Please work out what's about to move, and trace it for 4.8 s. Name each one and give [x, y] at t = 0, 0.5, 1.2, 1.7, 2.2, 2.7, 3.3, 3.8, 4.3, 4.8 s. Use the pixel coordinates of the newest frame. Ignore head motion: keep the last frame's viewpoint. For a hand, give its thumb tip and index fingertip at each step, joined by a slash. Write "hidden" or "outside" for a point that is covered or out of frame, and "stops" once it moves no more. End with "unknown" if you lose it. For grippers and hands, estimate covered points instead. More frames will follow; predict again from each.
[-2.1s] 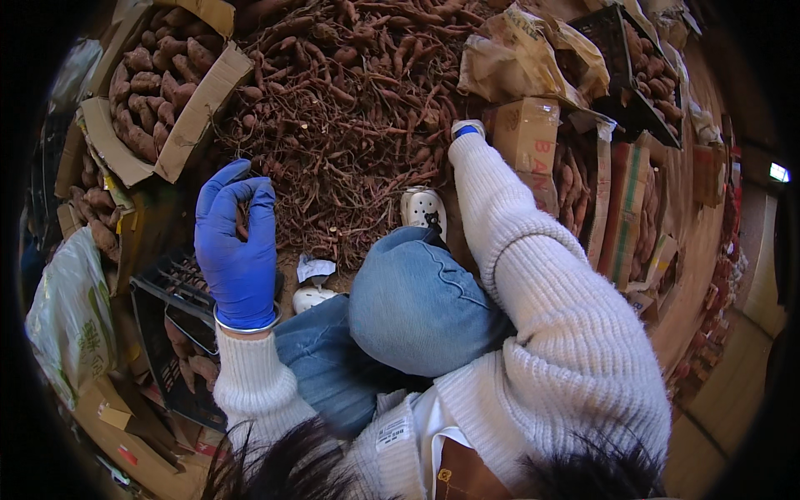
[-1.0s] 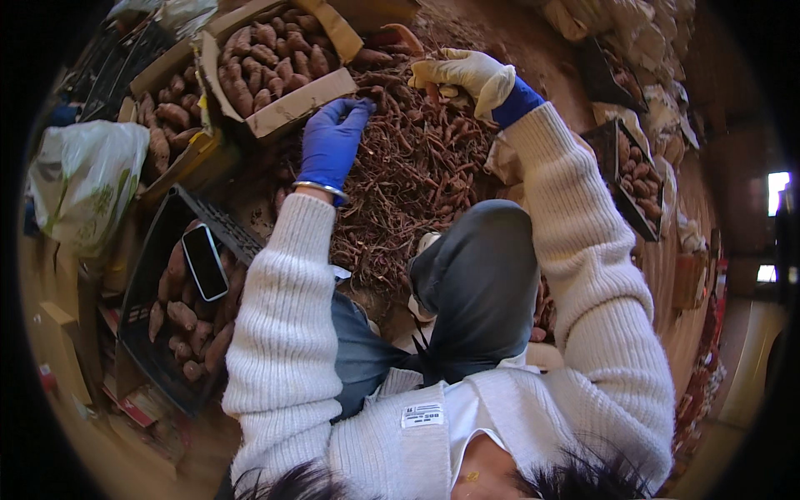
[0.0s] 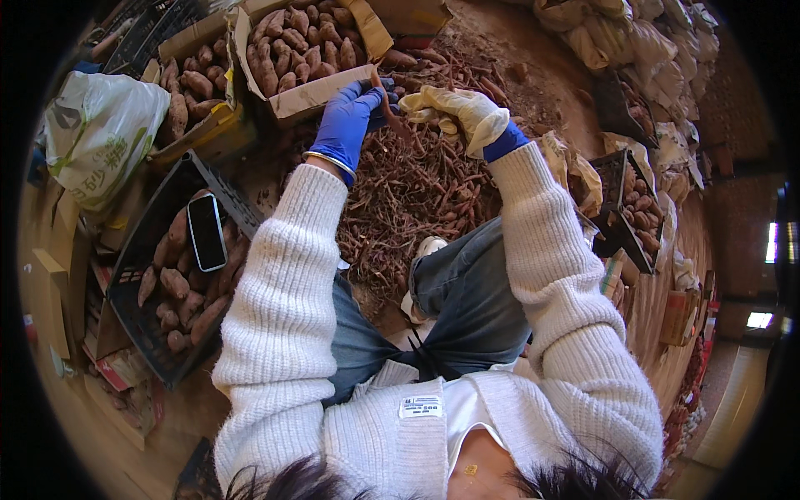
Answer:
slender reddish sweet potato: [385, 102] [388, 94] [373, 96] [353, 98] [394, 111] [375, 102] [377, 102] [376, 107] [374, 111] [388, 104]
small thin sweet potato: hidden hidden hidden hidden [414, 97] [413, 85] [410, 102] [435, 86] [435, 107] hidden
left hand: [378, 86]/[390, 85] [408, 101]/[401, 108] [395, 100]/[387, 115] [371, 100]/[362, 101] [410, 118]/[404, 120] [392, 104]/[391, 109] [385, 98]/[388, 112] [385, 98]/[391, 107] [380, 103]/[386, 100] [381, 95]/[390, 88]
right hand: [424, 89]/[412, 100] [395, 137]/[396, 134] [402, 118]/[405, 109] [425, 87]/[413, 91] [426, 83]/[413, 89] [427, 88]/[420, 93] [395, 113]/[395, 92] [450, 64]/[433, 73] [444, 83]/[430, 88] [390, 130]/[406, 134]

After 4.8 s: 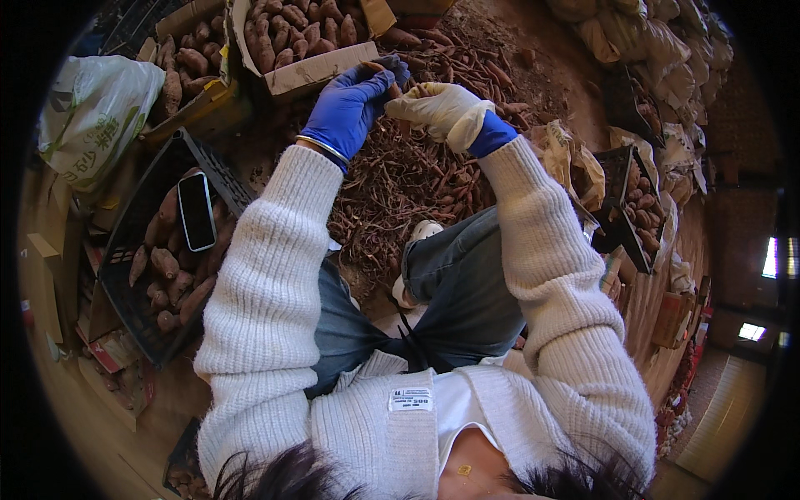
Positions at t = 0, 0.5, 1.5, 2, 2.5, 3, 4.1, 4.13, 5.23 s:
slender reddish sweet potato: [385, 81] [387, 91] [429, 77] [430, 70] [475, 48] hidden hidden hidden hidden
left hand: [378, 71]/[389, 64] [373, 69]/[372, 73] [408, 101]/[405, 101] [390, 90]/[390, 86] [368, 76]/[361, 68] [371, 85]/[364, 72] [389, 112]/[386, 95] [388, 113]/[385, 95] [390, 119]/[388, 98]
right hand: [386, 108]/[404, 113] [384, 122]/[400, 127] [426, 66]/[415, 85] [431, 63]/[423, 77] [464, 43]/[456, 51] [570, 126]/[563, 128] [478, 201]/[477, 199] [481, 200]/[480, 199] [473, 161]/[488, 168]

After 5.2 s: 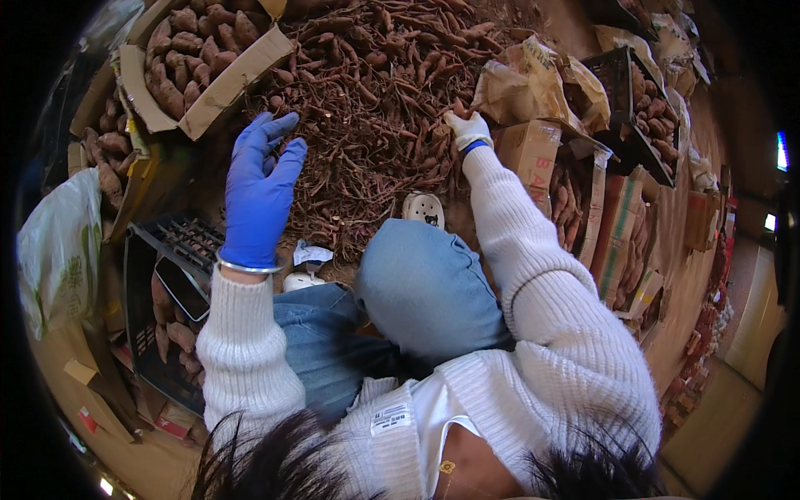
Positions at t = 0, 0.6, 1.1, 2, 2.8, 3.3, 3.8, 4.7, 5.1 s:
handful of tapered sweet potatoes: [459, 111] [339, 7] [320, 63] [318, 127] [306, 148] [307, 118] [324, 61] [321, 61] hidden
left hand: [298, 142]/[289, 113] [301, 105]/[317, 89] [319, 119]/[313, 114] [289, 104]/[286, 94] [283, 121]/[273, 113] [240, 106]/[219, 98] [304, 110]/[307, 106] [275, 105]/[282, 106] [276, 112]/[261, 96]
right hand: [448, 113]/[469, 113] [296, 15]/[314, 40] [285, 86]/[300, 89] [312, 168]/[324, 154] [297, 199]/[314, 192] [279, 134]/[288, 147] [309, 45]/[305, 74] [302, 50]/[284, 60] outside

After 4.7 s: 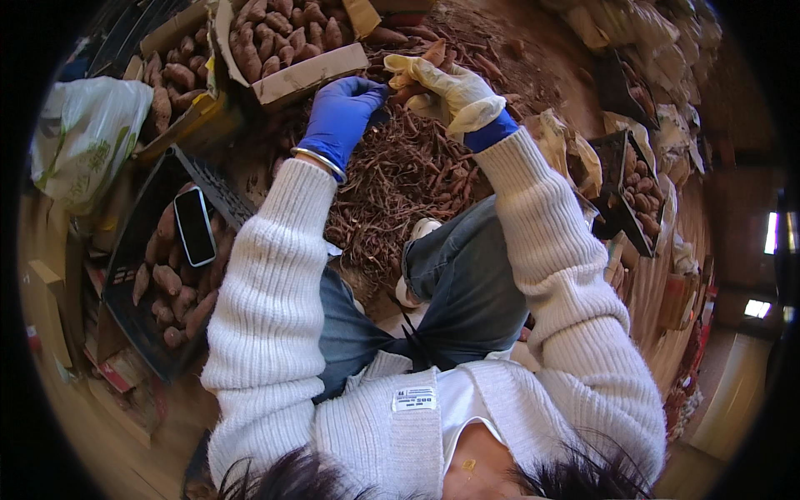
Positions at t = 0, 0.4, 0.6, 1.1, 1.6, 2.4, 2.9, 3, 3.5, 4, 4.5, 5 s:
handful of small sweet potatoes: hidden hidden hidden hidden hidden hidden hidden hidden [472, 165] [413, 48] [400, 63] [410, 86]
left hand: [380, 86]/[380, 91] [372, 94]/[358, 81] [378, 98]/[368, 85] [375, 114]/[369, 99] [383, 128]/[379, 108] [387, 134]/[382, 112] [390, 132]/[388, 112] [389, 132]/[387, 114] [390, 126]/[388, 110] [404, 89]/[406, 85] [404, 90]/[407, 95] [412, 105]/[404, 102]
right hand: [421, 56]/[400, 59] [530, 50]/[511, 52] [576, 110]/[567, 108] [533, 146]/[529, 143] [467, 193]/[473, 192] [456, 192]/[463, 195] [454, 204]/[460, 210] [449, 204]/[458, 210] [471, 160]/[473, 160] [409, 59]/[412, 59] [414, 53]/[415, 55] [405, 59]/[408, 66]

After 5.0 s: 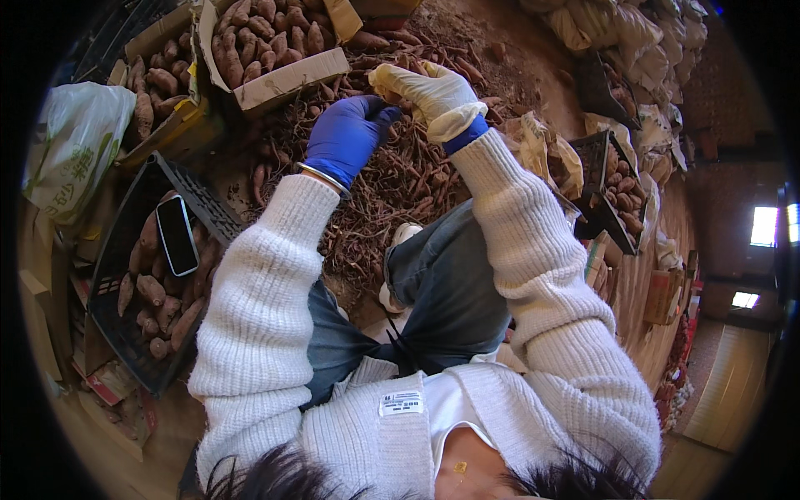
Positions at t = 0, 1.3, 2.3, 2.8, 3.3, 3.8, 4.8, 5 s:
left hand: [394, 110]/[386, 107] [363, 82]/[361, 85] [384, 94]/[381, 83] [363, 79]/[365, 80] [374, 103]/[371, 100] [359, 89]/[356, 93] [400, 110]/[394, 110] [395, 109]/[389, 109]
right hand: [388, 63]/[391, 71] [375, 105]/[379, 99] [376, 124]/[372, 110] [373, 123]/[372, 105] [376, 125]/[367, 107] [378, 110]/[370, 98] [381, 71]/[389, 61] [376, 74]/[385, 62]

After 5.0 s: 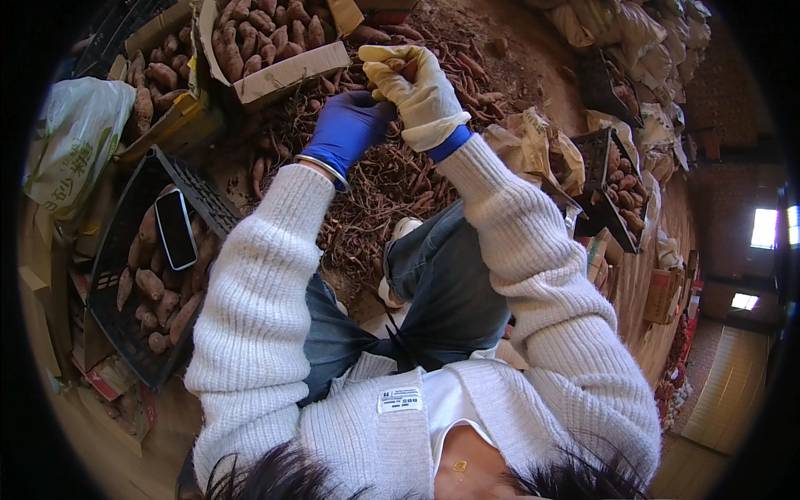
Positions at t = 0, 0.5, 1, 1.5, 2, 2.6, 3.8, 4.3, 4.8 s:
handful of small sweet potatoes: [395, 74] [393, 80] [405, 72] [382, 83] [380, 86] hidden hidden hidden hidden
left hand: [395, 102]/[389, 102] [402, 109]/[397, 106] [390, 86]/[386, 82] [380, 93]/[376, 93] [377, 93]/[379, 97] [367, 85]/[375, 86] [371, 110]/[376, 110] stops
right hand: [376, 67]/[385, 55] [405, 49]/[389, 50] [414, 50]/[396, 46] [389, 68]/[373, 61] [389, 67]/[371, 61] [539, 70]/[523, 69] [427, 192]/[431, 183] [428, 190]/[429, 186] [451, 191]/[450, 194]

